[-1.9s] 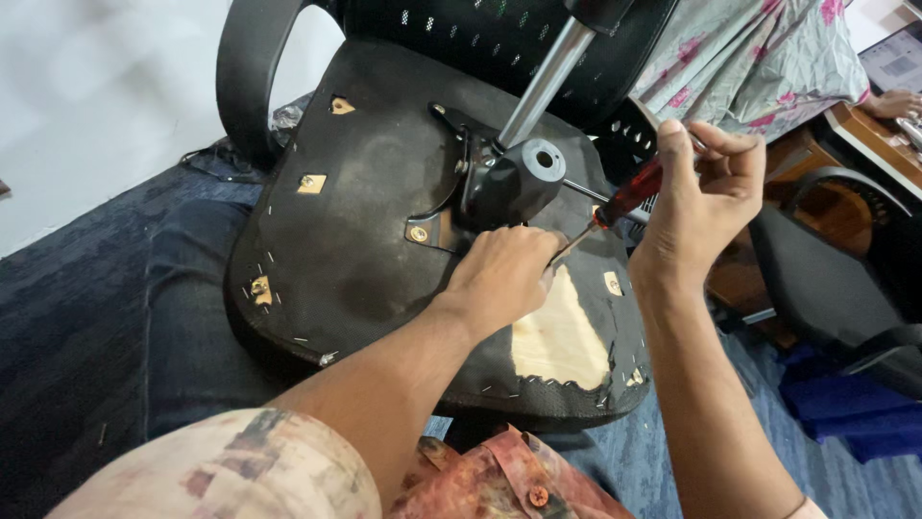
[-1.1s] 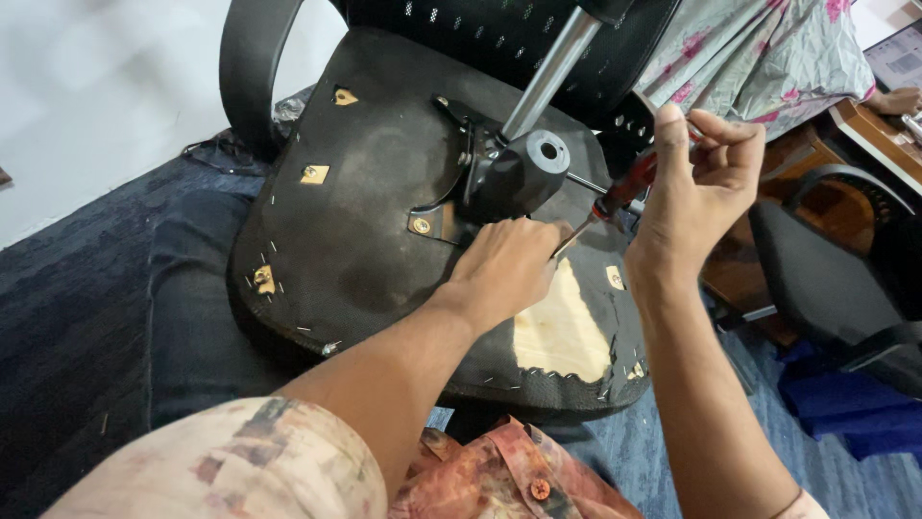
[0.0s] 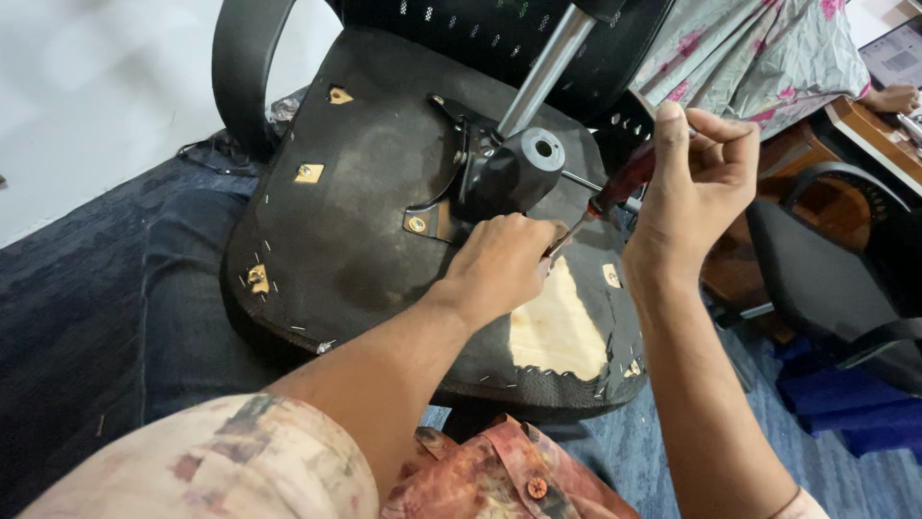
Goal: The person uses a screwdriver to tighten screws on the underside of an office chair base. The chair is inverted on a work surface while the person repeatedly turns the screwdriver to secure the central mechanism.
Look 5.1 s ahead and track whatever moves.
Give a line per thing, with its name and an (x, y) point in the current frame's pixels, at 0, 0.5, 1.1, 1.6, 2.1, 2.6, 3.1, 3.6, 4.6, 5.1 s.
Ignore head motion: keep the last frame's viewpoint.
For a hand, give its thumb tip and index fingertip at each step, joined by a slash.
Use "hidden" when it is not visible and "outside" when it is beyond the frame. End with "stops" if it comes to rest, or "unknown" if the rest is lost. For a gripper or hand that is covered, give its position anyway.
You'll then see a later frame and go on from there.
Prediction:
right hand: (675, 112)/(689, 126) (669, 127)/(688, 140) (673, 109)/(683, 114) (677, 116)/(679, 104) (677, 120)/(678, 107) (676, 136)/(676, 123) (677, 129)/(684, 127) (657, 111)/(684, 118) (674, 113)/(685, 112) (667, 126)/(680, 116)

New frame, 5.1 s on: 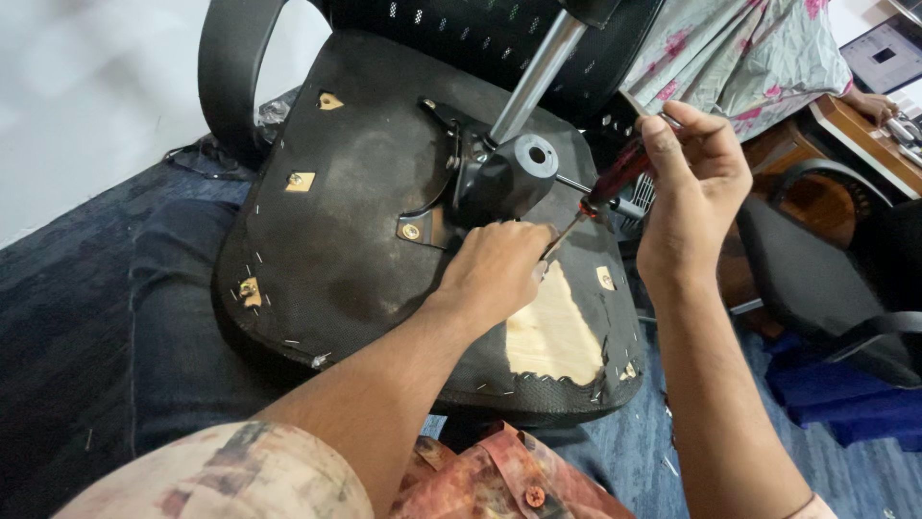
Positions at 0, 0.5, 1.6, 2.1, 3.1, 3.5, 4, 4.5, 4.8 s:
left hand: (537, 264)/(536, 256) (546, 262)/(536, 253) (530, 267)/(552, 276) (561, 272)/(552, 272) (543, 270)/(544, 275) (539, 270)/(543, 270) (545, 268)/(546, 270) stops
right hand: (658, 127)/(671, 117) (672, 131)/(671, 120) (657, 121)/(653, 117) (682, 131)/(643, 153) (652, 117)/(664, 109) (673, 120)/(644, 110) (694, 107)/(660, 110) (694, 104)/(684, 109) (675, 99)/(681, 120)

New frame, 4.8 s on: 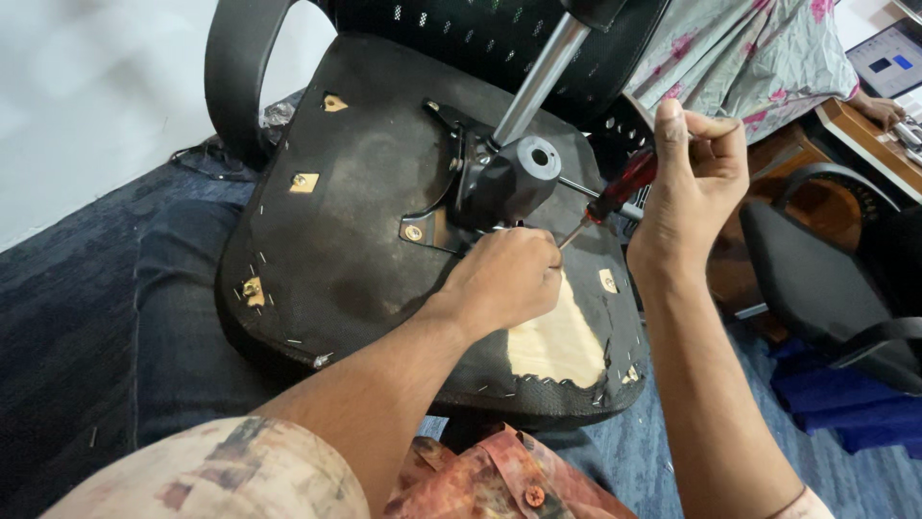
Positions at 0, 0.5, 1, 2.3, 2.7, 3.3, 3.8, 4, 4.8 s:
red-handled screwdriver: (615, 195) (609, 187) (613, 181) (596, 190) (599, 185) (586, 191) stops
left hand: (547, 267)/(551, 274) (554, 270)/(545, 274) (588, 243)/(597, 213) (663, 121)/(672, 99) (671, 109)/(676, 99) (673, 110)/(660, 103) (660, 129)/(649, 101) (664, 113)/(667, 91) (667, 129)/(650, 95)
right hand: (677, 104)/(684, 125) (660, 105)/(661, 115) (636, 107)/(667, 113) (556, 216)/(555, 216) (539, 240)/(538, 236) (537, 256)/(546, 234) (539, 262)/(545, 245) (539, 261)/(543, 243) (537, 256)/(542, 253)

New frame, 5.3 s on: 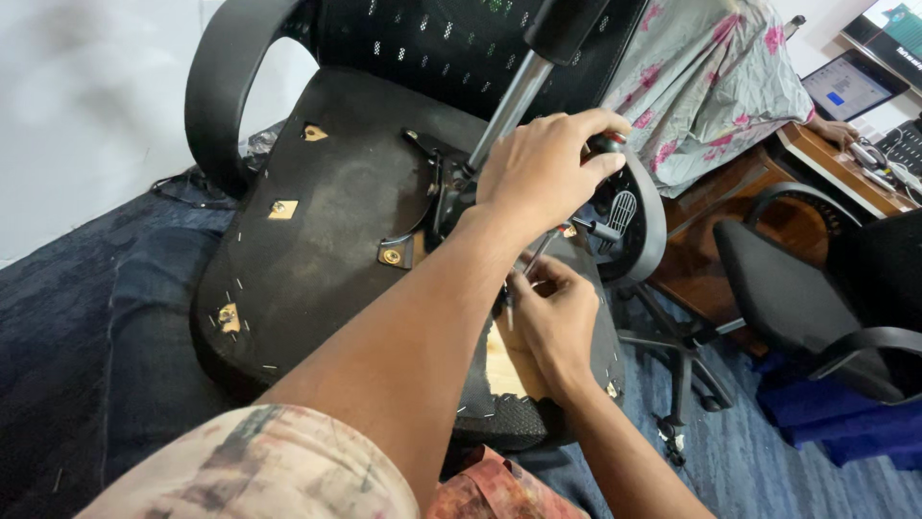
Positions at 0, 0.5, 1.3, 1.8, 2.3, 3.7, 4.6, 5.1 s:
left hand: (618, 158)/(621, 126) (608, 148)/(604, 112) (599, 164)/(608, 127) (594, 154)/(609, 117) (587, 156)/(607, 115) (588, 162)/(600, 120) (603, 157)/(620, 119) (595, 144)/(619, 119)
right hand: (517, 275)/(522, 266) (603, 252)/(559, 293) (605, 256)/(582, 249) (584, 281)/(582, 250) (580, 258)/(616, 244) (552, 260)/(552, 259) (534, 257)/(526, 255) (527, 259)/(519, 251)

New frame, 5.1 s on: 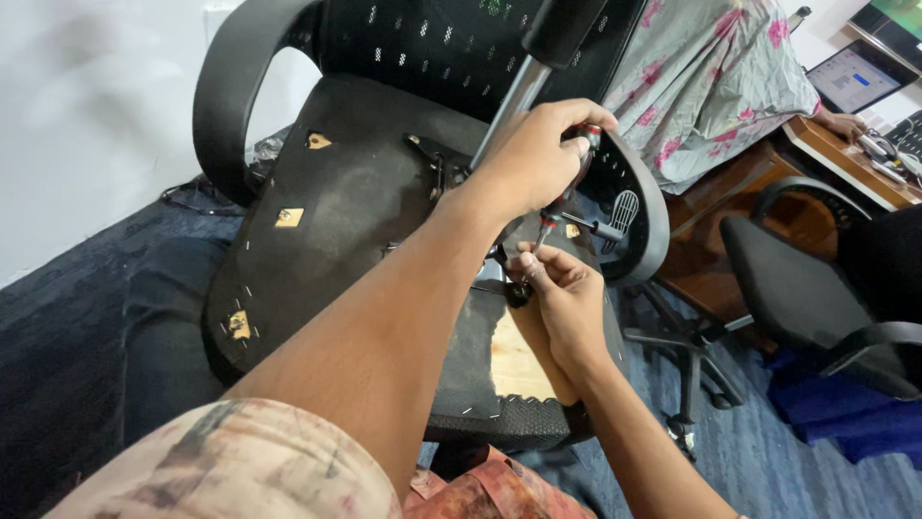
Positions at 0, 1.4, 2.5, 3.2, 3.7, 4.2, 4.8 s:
red-handled screwdriver: (555, 211) (550, 223) hidden (573, 200) (577, 197) (571, 207) (568, 205)
left hand: (590, 140)/(613, 115) (599, 164)/(603, 114) (574, 213)/(583, 156) (529, 293)/(520, 283) (527, 294)/(522, 279) (526, 292)/(521, 277) (524, 291)/(520, 270)
right hand: (526, 257)/(517, 249) (534, 251)/(520, 249) (626, 126)/(619, 131) (601, 130)/(602, 131) (615, 145)/(612, 144) (625, 150)/(616, 148) (601, 133)/(604, 137)

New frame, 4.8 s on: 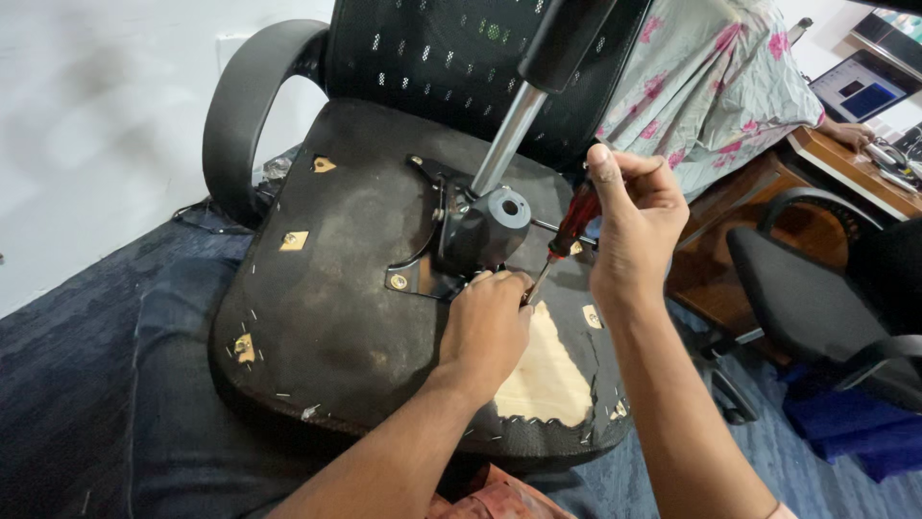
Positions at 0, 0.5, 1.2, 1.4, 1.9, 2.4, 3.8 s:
right hand: (603, 154)/(606, 157) (614, 158)/(617, 154) (628, 161)/(620, 159) (617, 161)/(618, 158) (624, 169)/(618, 161) (616, 164)/(618, 160) (626, 159)/(627, 164)

